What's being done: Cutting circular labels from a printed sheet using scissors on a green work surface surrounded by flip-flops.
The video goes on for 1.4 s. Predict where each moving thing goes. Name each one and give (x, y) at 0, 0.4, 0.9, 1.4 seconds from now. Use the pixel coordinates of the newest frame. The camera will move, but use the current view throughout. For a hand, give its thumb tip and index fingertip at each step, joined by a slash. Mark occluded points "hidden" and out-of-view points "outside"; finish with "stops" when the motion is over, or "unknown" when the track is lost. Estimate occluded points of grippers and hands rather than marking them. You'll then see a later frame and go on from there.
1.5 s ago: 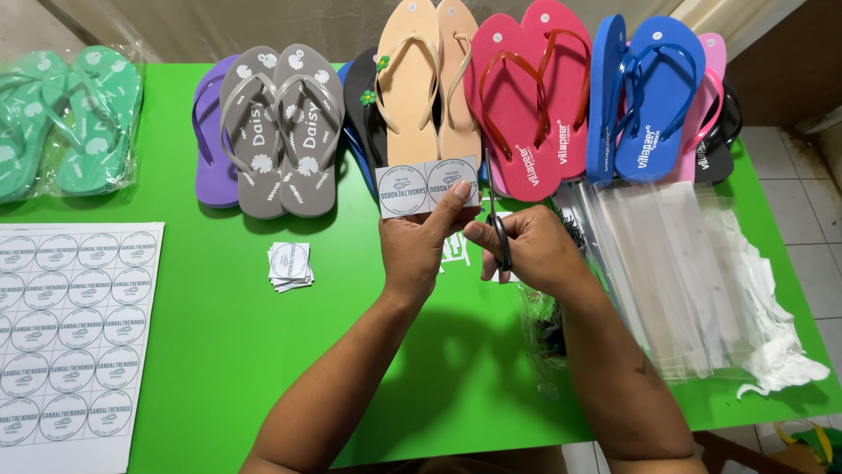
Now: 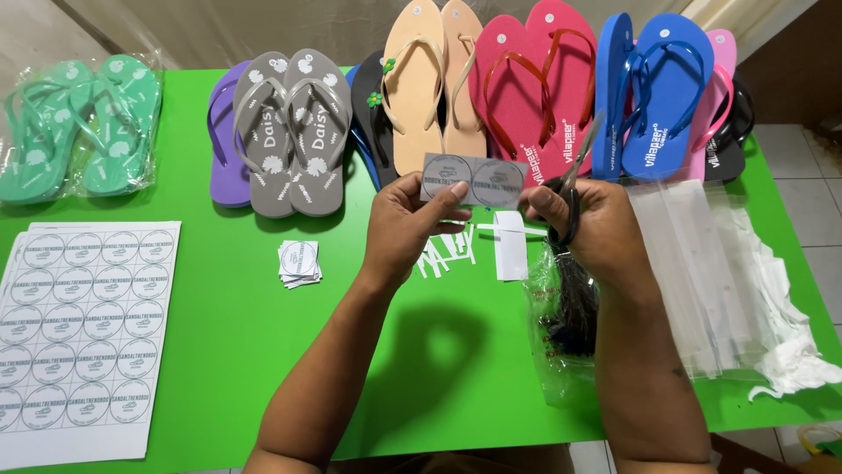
black-handled scissors: (570, 188) (483, 246) stops
paper strip with two round labels: (474, 180) (446, 152) (451, 159) (473, 174)
left hand: (467, 188)/(459, 190) (440, 167)/(436, 168) (447, 170)/(444, 175) (468, 183)/(461, 188)
right hand: (523, 195)/(531, 218) (459, 263)/(478, 271) (451, 258)/(473, 277) (453, 245)/(473, 269)

